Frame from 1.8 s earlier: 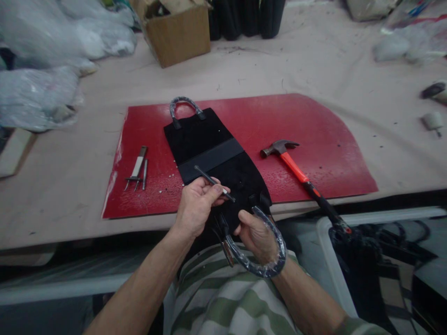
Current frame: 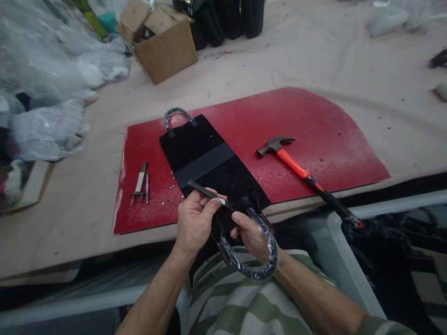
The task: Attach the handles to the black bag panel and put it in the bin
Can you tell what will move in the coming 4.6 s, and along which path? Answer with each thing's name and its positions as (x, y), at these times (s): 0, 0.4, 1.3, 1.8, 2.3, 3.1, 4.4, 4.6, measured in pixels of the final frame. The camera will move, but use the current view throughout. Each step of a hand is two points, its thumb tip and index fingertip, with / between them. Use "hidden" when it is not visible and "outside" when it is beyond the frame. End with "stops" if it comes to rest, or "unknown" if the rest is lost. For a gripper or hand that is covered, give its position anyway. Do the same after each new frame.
black bag panel with handles: (211, 171) (211, 171) (211, 160) (209, 157) stops
claw hammer with orange and black handle: (300, 173) (300, 173) (300, 173) (300, 173) (300, 173) (299, 179) (305, 209) (302, 200)
flat dark metal punch: (210, 195) (209, 196) (212, 183) (214, 180) (216, 184) (222, 190) (228, 187) (228, 187)
left hand: (222, 197)/(216, 193) (222, 199)/(217, 195) (225, 190)/(225, 187) (225, 188)/(227, 185) (226, 191)/(228, 187) (229, 195)/(231, 190) stops
right hand: (231, 213)/(228, 222) (231, 213)/(229, 220) (230, 202)/(226, 212) (228, 199)/(226, 211) (264, 214)/(260, 219) (305, 191)/(311, 190) (333, 214)/(347, 228) unknown

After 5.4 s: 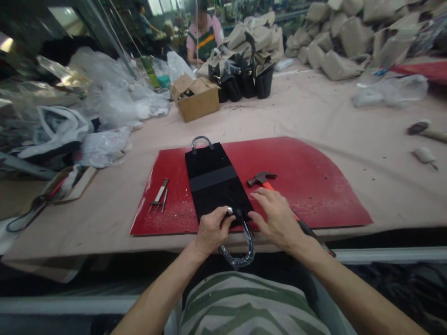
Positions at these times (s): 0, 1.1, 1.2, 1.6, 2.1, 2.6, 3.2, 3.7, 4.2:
flat dark metal punch: (230, 212) (184, 196) (183, 200) stops
thin round metal punch: (165, 200) (165, 200) (165, 200) (165, 200) (165, 200) (171, 193) (208, 204) (214, 206) (217, 209)
left hand: (232, 216)/(233, 212) (191, 211)/(192, 206) (193, 216)/(195, 211) (170, 202)/(171, 198) (162, 193)/(158, 195) (171, 195)/(168, 200) (211, 201)/(208, 200) (215, 206)/(216, 205) (220, 212)/(224, 210)
right hand: (253, 212)/(253, 196) (243, 232)/(240, 216) (243, 232)/(239, 216) (239, 228)/(240, 213) (234, 219)/(236, 207) (235, 222)/(235, 209) (235, 223)/(235, 209) (235, 223)/(236, 209) (255, 214)/(258, 201)

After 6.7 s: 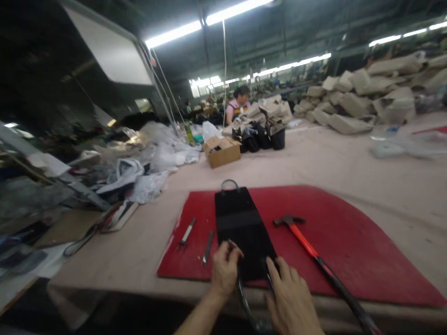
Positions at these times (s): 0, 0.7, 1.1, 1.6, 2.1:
black bag panel with handles: (242, 228) (244, 233) (263, 234) (267, 243) (269, 242)
thin round metal punch: (235, 248) (216, 241) (216, 243) stops
left hand: (236, 247)/(238, 253) (215, 248)/(215, 241) (218, 255)/(218, 253) stops
right hand: (278, 291)/(270, 262) (285, 282)/(280, 267) (295, 315)/(299, 318) (292, 323)/(291, 324) (291, 329)/(287, 332)

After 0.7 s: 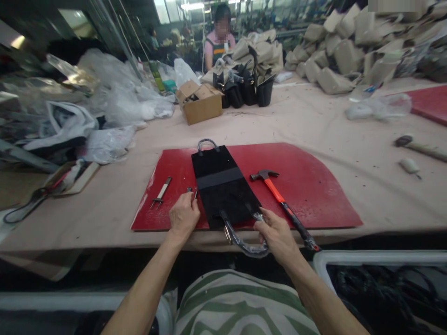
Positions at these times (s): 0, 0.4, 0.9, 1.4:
black bag panel with handles: (223, 183) (243, 182) (246, 191) (247, 190)
left hand: (194, 200)/(194, 194) (197, 206)/(197, 204) stops
right hand: (257, 221)/(254, 210) (262, 242)/(265, 244) (258, 247)/(257, 248) (257, 251)/(254, 252)

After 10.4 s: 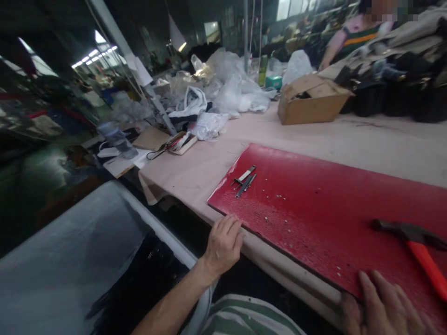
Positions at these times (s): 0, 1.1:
left hand: (242, 232)/(243, 222) (304, 200)/(297, 184)

